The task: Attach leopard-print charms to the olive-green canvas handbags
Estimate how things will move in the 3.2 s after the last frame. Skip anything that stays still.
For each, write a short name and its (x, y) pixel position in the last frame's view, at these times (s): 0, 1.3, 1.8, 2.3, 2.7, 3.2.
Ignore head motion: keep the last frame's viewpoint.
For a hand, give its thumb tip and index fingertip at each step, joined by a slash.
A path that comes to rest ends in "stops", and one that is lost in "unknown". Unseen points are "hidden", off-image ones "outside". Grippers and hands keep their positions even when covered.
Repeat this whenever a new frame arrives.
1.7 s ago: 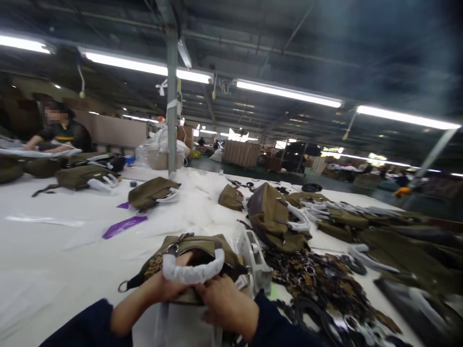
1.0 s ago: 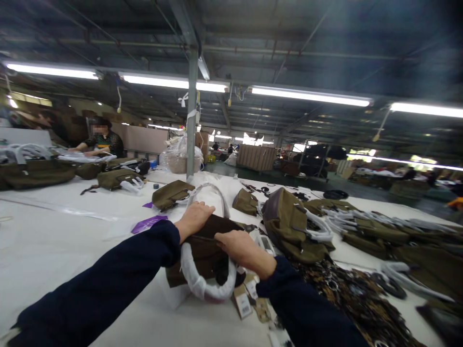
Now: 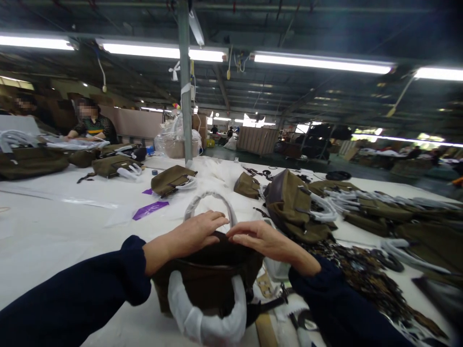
olive-green canvas handbag with white-wrapped handles: (208, 275) (200, 278) (200, 278) (200, 278) (200, 278) (202, 283)
left hand: (218, 238)/(231, 227) (212, 244)/(224, 231) (137, 218)/(154, 213) (116, 245)/(133, 239) (127, 265)/(140, 262) (148, 288)/(145, 259)
right hand: (234, 239)/(227, 239) (289, 265)/(282, 258) (287, 267)/(281, 257) (289, 272)/(282, 263) (285, 279)/(279, 271) (267, 310)/(257, 284)

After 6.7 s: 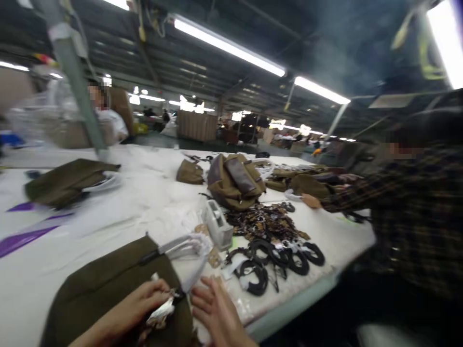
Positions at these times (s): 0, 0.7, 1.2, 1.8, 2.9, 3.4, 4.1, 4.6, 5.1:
leopard-print charm with braided cord: hidden (132, 311) (129, 309) (122, 312) (122, 316) (122, 316) (122, 316) (136, 301) (131, 318)
right hand: (209, 280)/(195, 278) (163, 278)/(156, 263) (170, 278)/(166, 258) (238, 324)/(243, 322) outside unknown

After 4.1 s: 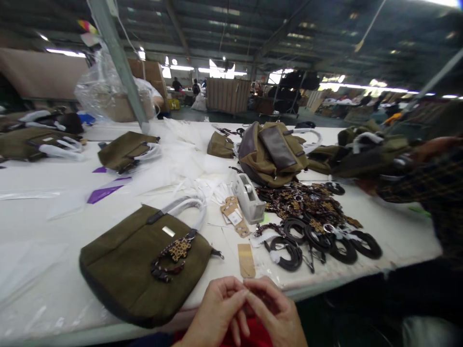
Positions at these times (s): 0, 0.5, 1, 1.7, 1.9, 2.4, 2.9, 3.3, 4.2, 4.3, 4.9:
leopard-print charm with braided cord: (172, 257) (181, 248) (179, 258) (180, 256) (180, 255) (182, 257) (184, 256) (184, 255) (187, 253) stops
left hand: (253, 288)/(249, 300) (191, 246)/(190, 244) (178, 245)/(181, 241) (176, 246)/(182, 239) (178, 245)/(183, 239) (178, 241)/(184, 241) (180, 243)/(184, 244) (180, 243)/(185, 243) (181, 241)/(184, 242) (180, 240)/(184, 242) (182, 237)/(182, 239)
right hand: (248, 294)/(242, 289) (203, 247)/(201, 251) (197, 246)/(194, 249) (196, 240)/(191, 242) (194, 240)/(190, 242) (194, 239)/(189, 243) (195, 241)/(189, 244) (195, 240)/(189, 244) (198, 239)/(190, 241) (197, 239)/(189, 241) (202, 237)/(199, 240)

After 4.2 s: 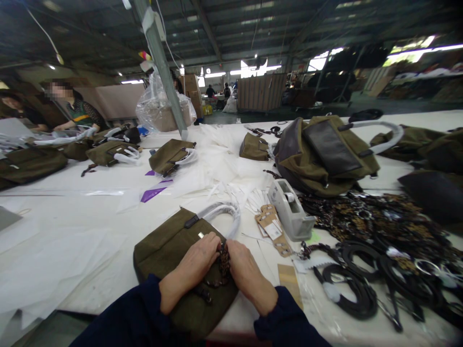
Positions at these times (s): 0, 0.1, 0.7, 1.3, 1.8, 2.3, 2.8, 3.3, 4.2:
left hand: (216, 251)/(219, 254) (215, 251)/(219, 254) (217, 249)/(218, 252) (220, 247)/(220, 252) (216, 258)/(217, 254) (215, 256)/(216, 251) (219, 251)/(223, 250) (223, 253)/(223, 258) (226, 244)/(226, 247)
right hand: (233, 252)/(225, 253) (232, 252)/(224, 252) (239, 252)/(235, 255) (228, 252)/(224, 253) (231, 255)/(232, 261) (233, 260)/(234, 265) (229, 256)/(230, 259) (235, 252)/(233, 245) (228, 252)/(228, 256)

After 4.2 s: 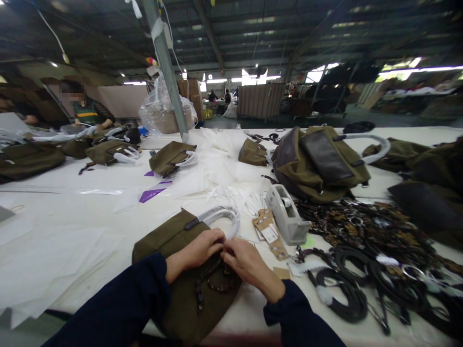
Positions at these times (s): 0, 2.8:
leopard-print charm with braided cord: (221, 273) (235, 267)
right hand: (226, 253)/(226, 258) (247, 251)/(250, 251)

